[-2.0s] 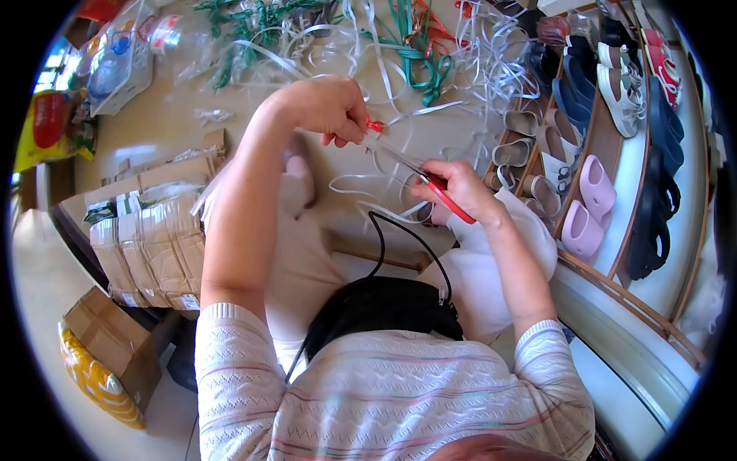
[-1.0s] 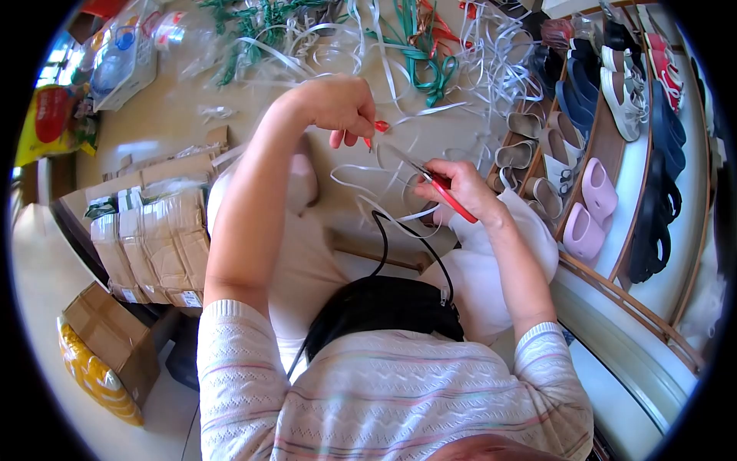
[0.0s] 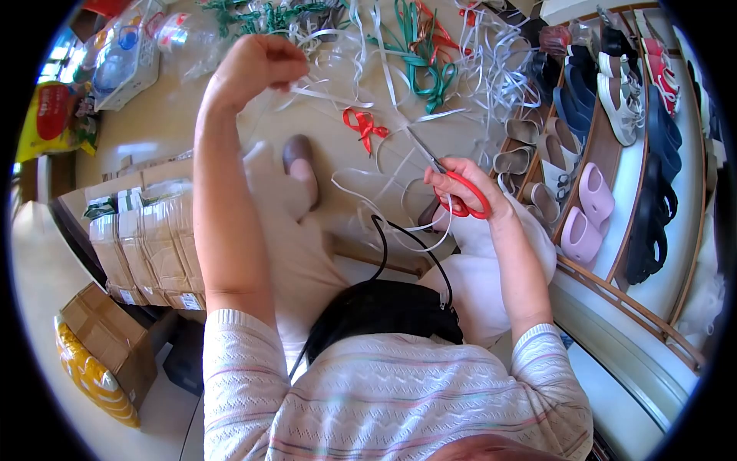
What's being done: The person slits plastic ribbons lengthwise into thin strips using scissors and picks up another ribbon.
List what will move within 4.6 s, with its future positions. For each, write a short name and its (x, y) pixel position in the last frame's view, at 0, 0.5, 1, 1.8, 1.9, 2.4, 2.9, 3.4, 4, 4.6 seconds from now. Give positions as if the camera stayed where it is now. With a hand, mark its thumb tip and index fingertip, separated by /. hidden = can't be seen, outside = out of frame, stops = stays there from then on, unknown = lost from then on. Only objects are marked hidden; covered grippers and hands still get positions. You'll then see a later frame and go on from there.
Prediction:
red-handled scissors: (443, 173) (452, 163) (455, 161) (452, 161) (450, 161) stops
white plastic ribbon: (346, 99) (396, 68) (401, 63) (404, 71) (406, 75) (409, 83) (413, 85) (412, 85) (416, 90) (416, 92)
left hand: (303, 68)/(302, 61) (346, 14)/(330, 12) (345, 31)/(359, 29) (395, 57)/(395, 64) (400, 61)/(399, 68) (406, 68)/(403, 77) (412, 76)/(408, 85) (406, 73)/(408, 86) (416, 88)/(418, 91) (417, 89)/(413, 97)
right hand: (432, 179)/(430, 184) (442, 164)/(436, 170) (443, 157)/(446, 171) (442, 162)/(433, 169) (439, 160)/(431, 166) (428, 164)/(428, 161) (428, 160)/(428, 159) (429, 162)/(428, 159) stops

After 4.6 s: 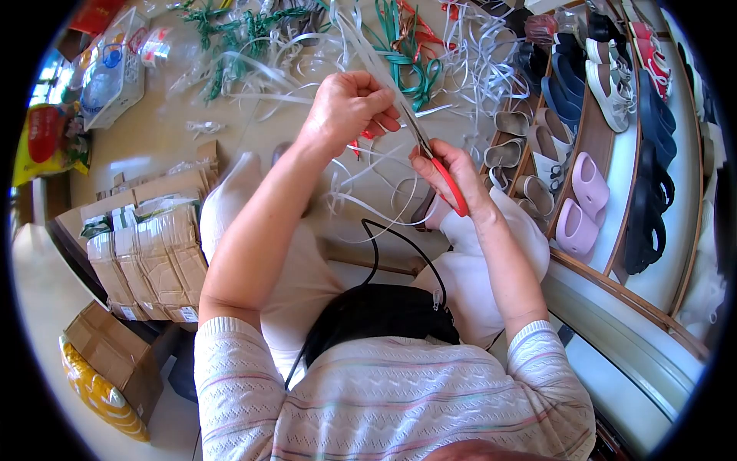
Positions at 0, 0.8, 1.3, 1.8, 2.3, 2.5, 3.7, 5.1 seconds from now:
red-handled scissors: (431, 158) (432, 158) (440, 152) (448, 140) (431, 131) (449, 125) (536, 142) (641, 221)
white plastic ribbon: (393, 95) (395, 99) (384, 97) (413, 130) (408, 120) (430, 115) hidden hidden
left hand: (392, 92)/(390, 100) (397, 96)/(395, 103) (392, 95)/(396, 92) (418, 130)/(423, 131) (414, 116)/(417, 113) (437, 122)/(438, 96) (374, 131)/(379, 126) (652, 395)/(693, 350)
right hand: (412, 163)/(416, 165) (412, 165)/(416, 161) (422, 153)/(423, 159) (418, 152)/(426, 114) (409, 133)/(408, 112) (440, 116)/(426, 114) (530, 141)/(525, 133) (664, 222)/(642, 194)

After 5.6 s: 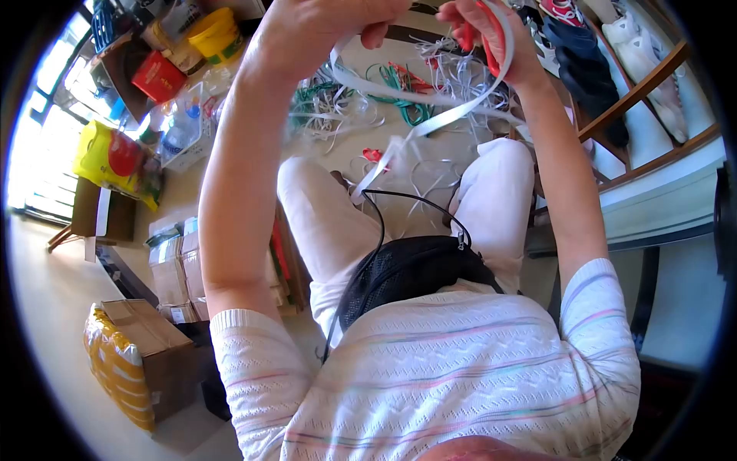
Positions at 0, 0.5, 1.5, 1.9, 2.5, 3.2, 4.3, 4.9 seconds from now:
red-handled scissors: (484, 25) (490, 17) (466, 49) (465, 26) (465, 42) (422, 56) (415, 77) (416, 81)
white plastic ribbon: (432, 100) (466, 90) (379, 50) (354, 42) (422, 48) (386, 52) (368, 52) (373, 54)
left hand: outside (350, 13)/(347, 1) (318, 42)/(325, 36) (329, 32)/(338, 34) (392, 65)/(391, 68) (370, 52)/(377, 54) (367, 51)/(371, 56) (374, 56)/(377, 61)
right hand: outside (493, 2)/(477, 9) (460, 51)/(458, 47) (454, 22)/(457, 19) (459, 37)/(457, 35) (414, 55)/(414, 52) (409, 80)/(408, 84) (409, 84)/(410, 90)

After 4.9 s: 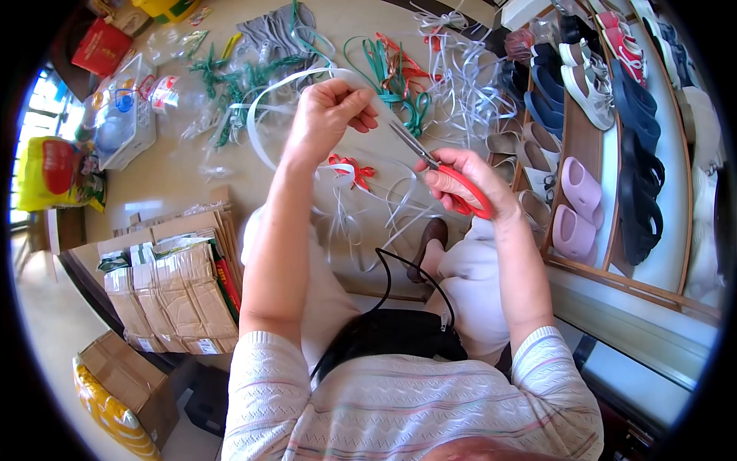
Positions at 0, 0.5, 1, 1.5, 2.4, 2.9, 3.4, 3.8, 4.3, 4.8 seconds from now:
left hand: (369, 93)/(373, 99) (372, 93)/(375, 96) (375, 99)/(374, 96) (378, 100)/(380, 99) (353, 79)/(367, 86) (367, 89)/(374, 90) (354, 84)/(358, 84) (370, 92)/(372, 92) (354, 83)/(360, 88) (372, 91)/(375, 94)
right hand: (425, 178)/(421, 175) (424, 176)/(421, 172) (420, 171)/(425, 167) (423, 170)/(420, 166) (414, 173)/(416, 160) (413, 173)/(412, 161) (409, 171)/(408, 162) (409, 175)/(411, 163) (405, 177)/(410, 171) (406, 175)/(414, 172)

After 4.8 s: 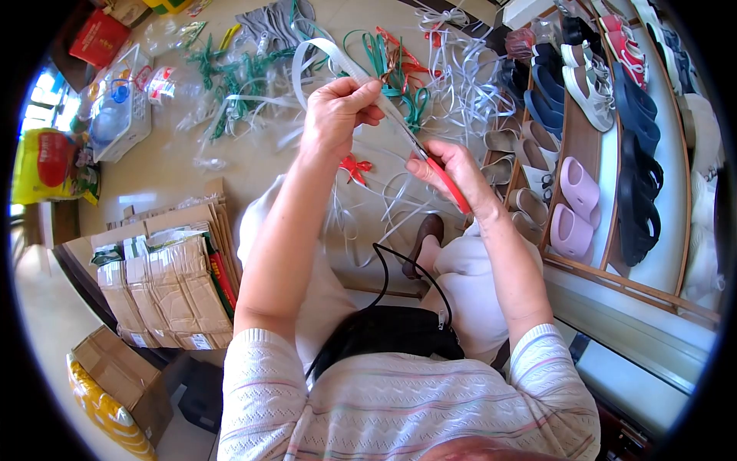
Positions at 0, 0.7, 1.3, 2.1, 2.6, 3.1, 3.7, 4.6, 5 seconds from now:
left hand: (375, 83)/(378, 86) (368, 80)/(370, 85) (356, 73)/(359, 77) (375, 87)/(376, 90) (370, 82)/(366, 87) (367, 80)/(365, 85) (363, 76)/(361, 80) (369, 82)/(361, 84) (369, 82)/(364, 85)
right hand: (408, 169)/(415, 166) (404, 163)/(407, 162) (401, 167)/(406, 164) (401, 163)/(407, 161) (401, 167)/(406, 161) (401, 163)/(407, 161) (401, 166)/(406, 163) (399, 165)/(405, 167) (397, 162)/(401, 161)

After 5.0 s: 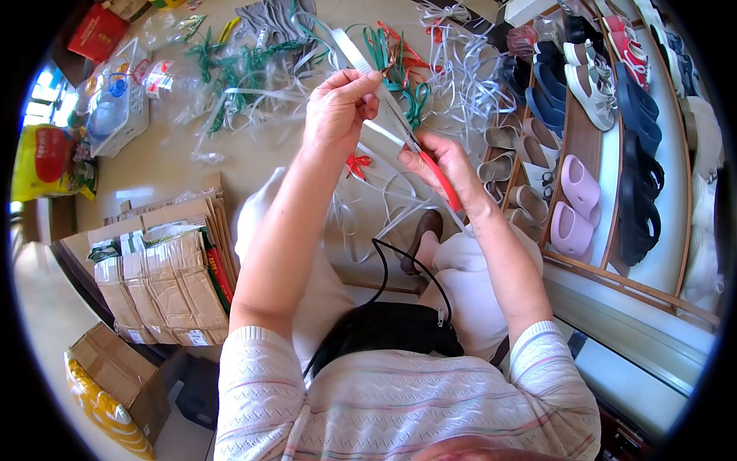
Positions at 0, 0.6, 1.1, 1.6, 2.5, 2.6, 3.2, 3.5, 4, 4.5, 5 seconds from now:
left hand: (372, 74)/(366, 77) (372, 73)/(366, 79) (378, 72)/(381, 75) (375, 72)/(378, 75) (375, 72)/(364, 79) (374, 72)/(365, 78) (361, 64)/(355, 70) (375, 73)/(366, 79) (379, 76)/(372, 80) (376, 73)/(367, 78) (375, 71)/(367, 75)

